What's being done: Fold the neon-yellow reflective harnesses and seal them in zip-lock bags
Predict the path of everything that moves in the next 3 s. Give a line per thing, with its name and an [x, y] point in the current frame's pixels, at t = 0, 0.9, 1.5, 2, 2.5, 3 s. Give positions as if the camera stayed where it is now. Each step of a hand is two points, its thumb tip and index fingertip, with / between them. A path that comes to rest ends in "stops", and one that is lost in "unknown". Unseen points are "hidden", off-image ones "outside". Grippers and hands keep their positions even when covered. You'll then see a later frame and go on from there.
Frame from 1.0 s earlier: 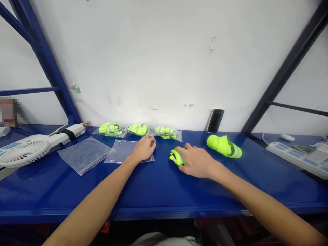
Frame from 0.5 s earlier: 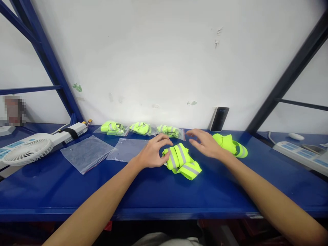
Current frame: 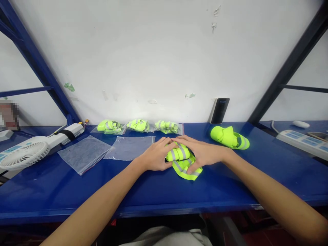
neon-yellow reflective harness: [182, 160] [169, 164] [162, 179] [171, 178] [180, 179] [177, 181]
left hand: [172, 161]/[178, 149] [158, 134]/[161, 126] [156, 128]/[161, 129] [161, 141]/[163, 136] [166, 139]/[166, 134] [162, 131]/[161, 129]
right hand: [189, 173]/[172, 138] [172, 147]/[160, 134] [172, 142]/[171, 137] [175, 132]/[175, 139] [182, 126]/[171, 133] [178, 144]/[169, 131]

